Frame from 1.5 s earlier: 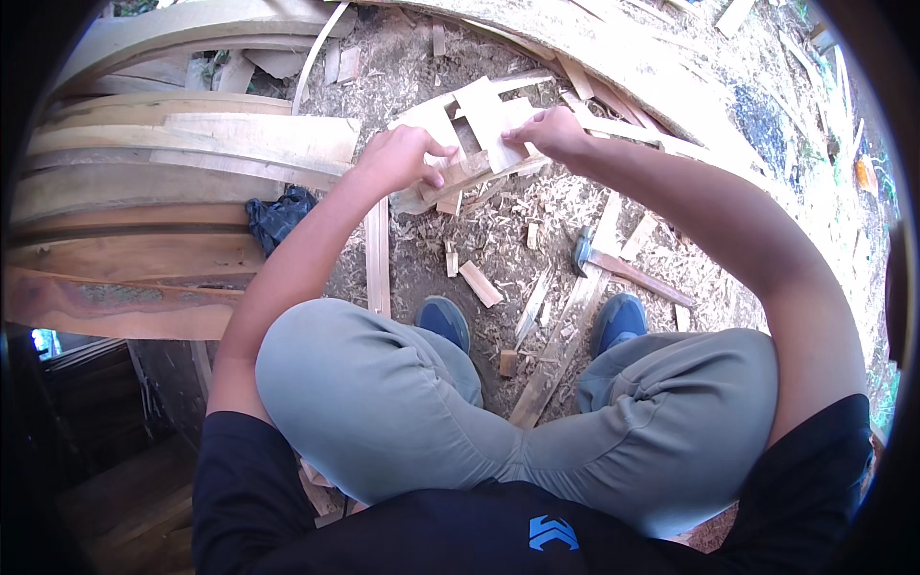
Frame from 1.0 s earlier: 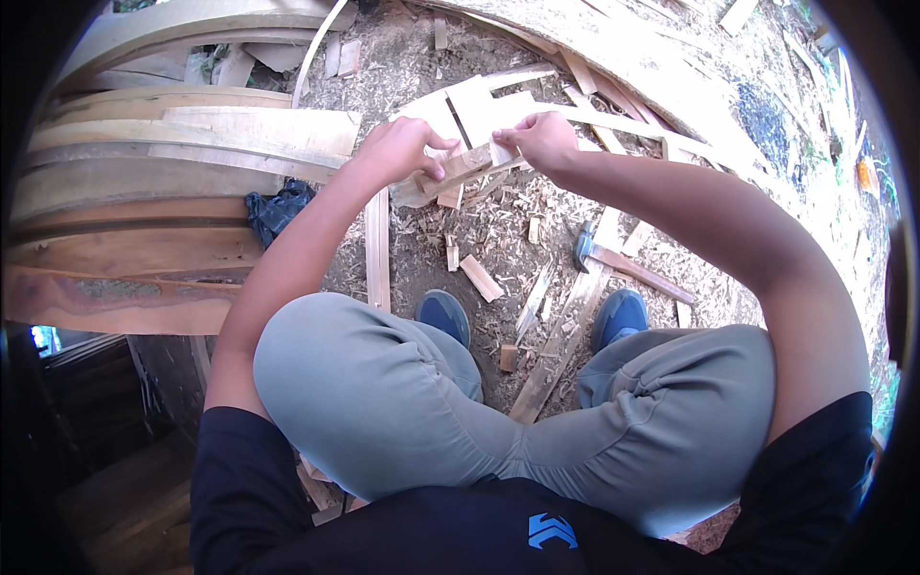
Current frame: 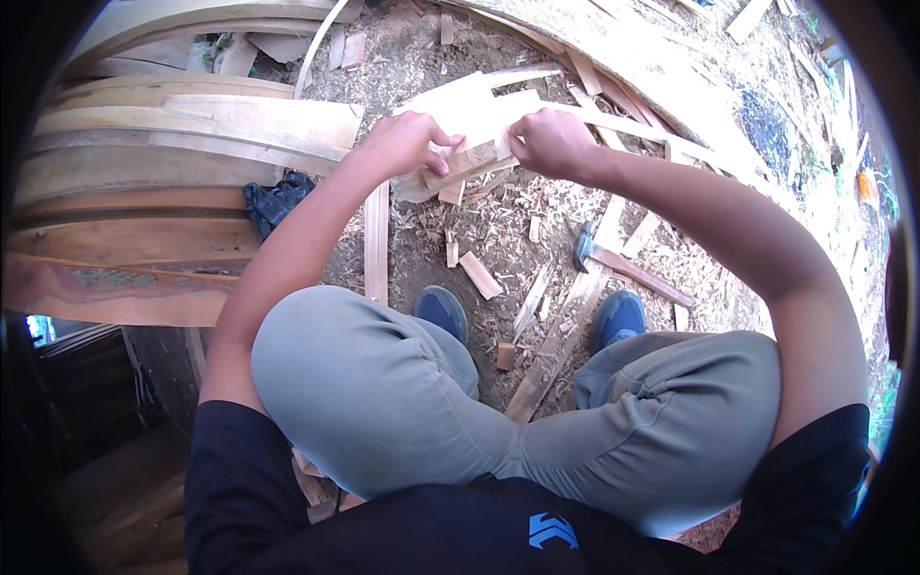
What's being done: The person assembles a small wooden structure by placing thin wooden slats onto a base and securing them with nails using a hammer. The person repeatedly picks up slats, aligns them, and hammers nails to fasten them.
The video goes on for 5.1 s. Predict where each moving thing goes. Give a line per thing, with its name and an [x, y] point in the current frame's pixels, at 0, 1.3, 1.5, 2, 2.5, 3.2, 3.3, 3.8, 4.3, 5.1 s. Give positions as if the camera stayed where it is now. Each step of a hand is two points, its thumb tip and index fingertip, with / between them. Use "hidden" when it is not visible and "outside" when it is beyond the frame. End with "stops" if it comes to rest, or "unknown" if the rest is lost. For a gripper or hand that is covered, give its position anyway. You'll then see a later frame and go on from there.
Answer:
right hand: [517, 137]/[528, 148] [470, 93]/[462, 80] [471, 90]/[461, 82] [466, 92]/[465, 87] [470, 94]/[471, 67] [495, 172]/[465, 132] [496, 172]/[469, 131] [494, 176]/[466, 132] [504, 166]/[486, 133] [498, 160]/[486, 137]

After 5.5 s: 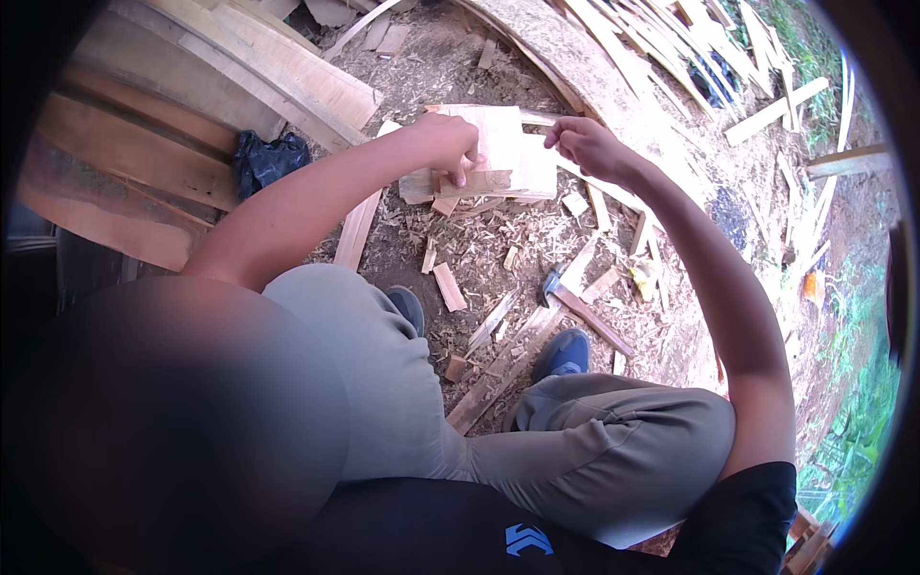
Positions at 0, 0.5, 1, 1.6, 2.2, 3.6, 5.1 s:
left hand: [456, 185]/[467, 163] [457, 182]/[474, 158] [451, 188]/[472, 162] [449, 179]/[478, 154] [448, 179]/[475, 154] [482, 148]/[496, 131] [503, 147]/[509, 152]
right hand: [560, 138]/[548, 148] [562, 138]/[555, 132] [511, 168]/[510, 164] [505, 172]/[504, 164] [502, 173]/[503, 165] [509, 168]/[513, 166] [525, 215]/[527, 211]

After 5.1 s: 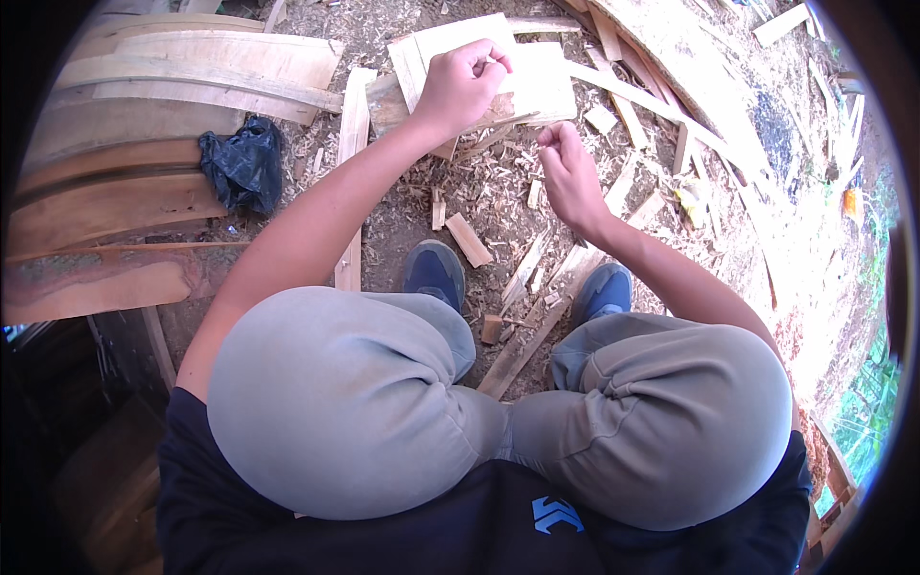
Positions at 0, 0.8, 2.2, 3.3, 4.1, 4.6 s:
narrow wooden strip: [484, 112] [464, 115] [466, 89] [473, 94] stops
left hand: [495, 67]/[506, 71] [374, 34]/[371, 32] outside [463, 83]/[476, 71] stops
right hand: [542, 146]/[544, 140] [494, 118]/[486, 111] [509, 91]/[499, 81] [514, 90]/[512, 76] [514, 89]/[512, 63] [514, 87]/[513, 64]

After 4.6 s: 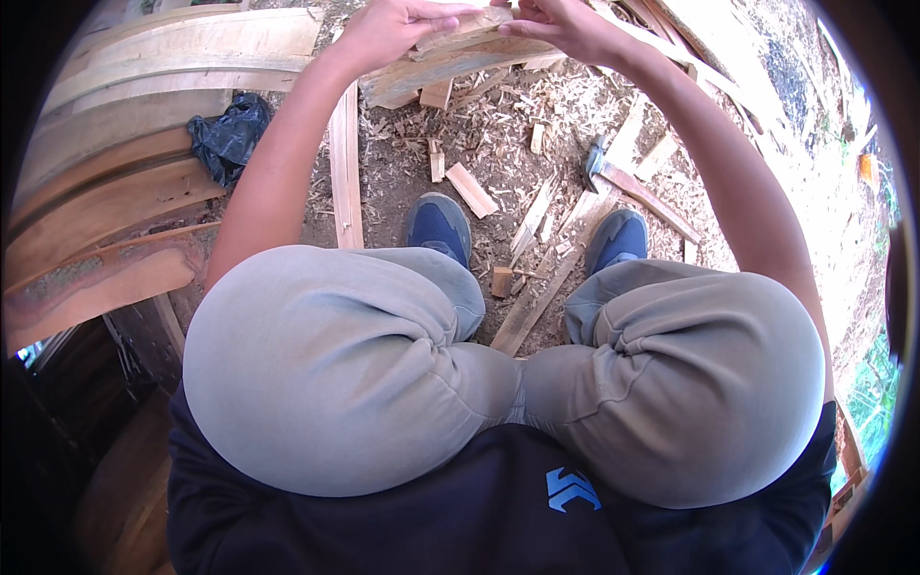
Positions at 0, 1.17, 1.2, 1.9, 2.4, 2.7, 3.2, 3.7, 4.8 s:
narrow wooden strip: [460, 32] [464, 27] [461, 27] [464, 31] [470, 30] [480, 25] stops
small metal nail: hidden outside outside [490, 12] [492, 11] [494, 8] [499, 4] outside [490, 1]
left hand: [454, 25]/[466, 12] [455, 26]/[463, 18] [455, 25]/[462, 18] [469, 22]/[474, 16] [468, 24]/[475, 13] [478, 21]/outside [489, 9]/outside [490, 2]/outside [491, 7]/[478, 7]
right hand: [504, 27]/[502, 5] outside outside [503, 6]/outside [505, 10]/[498, 1] [501, 14]/outside [507, 5]/outside [511, 1]/outside [503, 8]/outside

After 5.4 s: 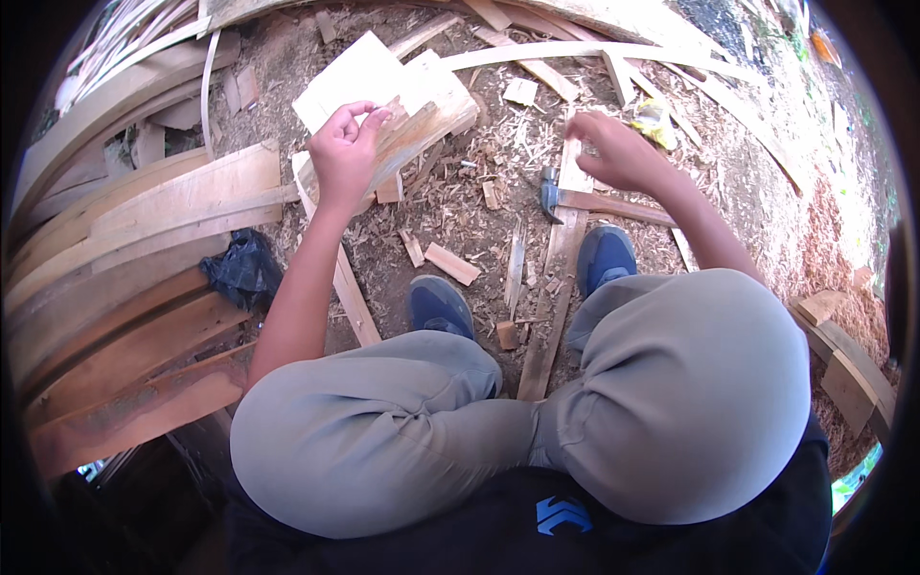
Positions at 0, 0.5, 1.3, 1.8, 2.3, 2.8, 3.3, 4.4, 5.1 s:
claw hammer with wooden handle: [597, 203] [587, 200] [597, 194] [455, 28] [398, 59] [428, 87] [409, 61] [424, 89] [420, 86]
left hand: [382, 111]/[373, 110] [385, 112]/[377, 111] [394, 107]/[387, 105] [396, 106]/[390, 103] [400, 104]/[394, 98] [399, 103]/[393, 98] [397, 104]/[388, 96] [413, 108]/[405, 108] [417, 109]/[406, 109]
right hand: [585, 154]/[575, 136] [605, 201]/[597, 180] [613, 206]/[616, 191] [511, 65]/[509, 43] [447, 88]/[452, 63] [478, 108]/[476, 84] [460, 97]/[466, 77] [479, 108]/[480, 87] [471, 103]/[477, 83]

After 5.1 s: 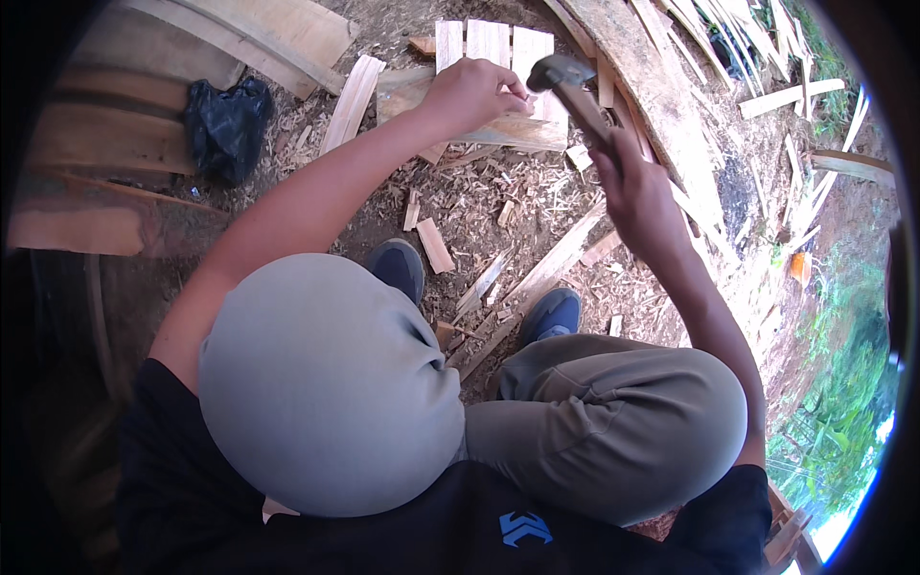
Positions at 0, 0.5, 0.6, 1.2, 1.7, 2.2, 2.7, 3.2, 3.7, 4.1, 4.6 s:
claw hammer with wooden handle: [582, 111] [608, 96] [611, 98] [598, 114] [631, 85] [579, 122] [630, 94] [580, 124] [635, 122] [588, 245] [556, 275]
left hand: [529, 112]/[514, 102] [516, 111]/[521, 73] [510, 109]/[525, 70] [493, 100]/[492, 83] [494, 108]/[488, 94] [500, 107]/[501, 90] [494, 107]/[495, 88] [501, 108]/[502, 91] [494, 107]/[498, 88] [497, 115]/[495, 91] [508, 89]/[499, 103]
right hand: [600, 151]/[611, 142] [614, 146]/[625, 133] [620, 157]/[628, 138] [611, 173]/[616, 149] [624, 143]/[636, 121] [594, 163]/[600, 145] [625, 141]/[633, 129] [591, 170]/[604, 160] [628, 163]/[634, 147] [590, 269]/[597, 261] [562, 298]/[572, 284]

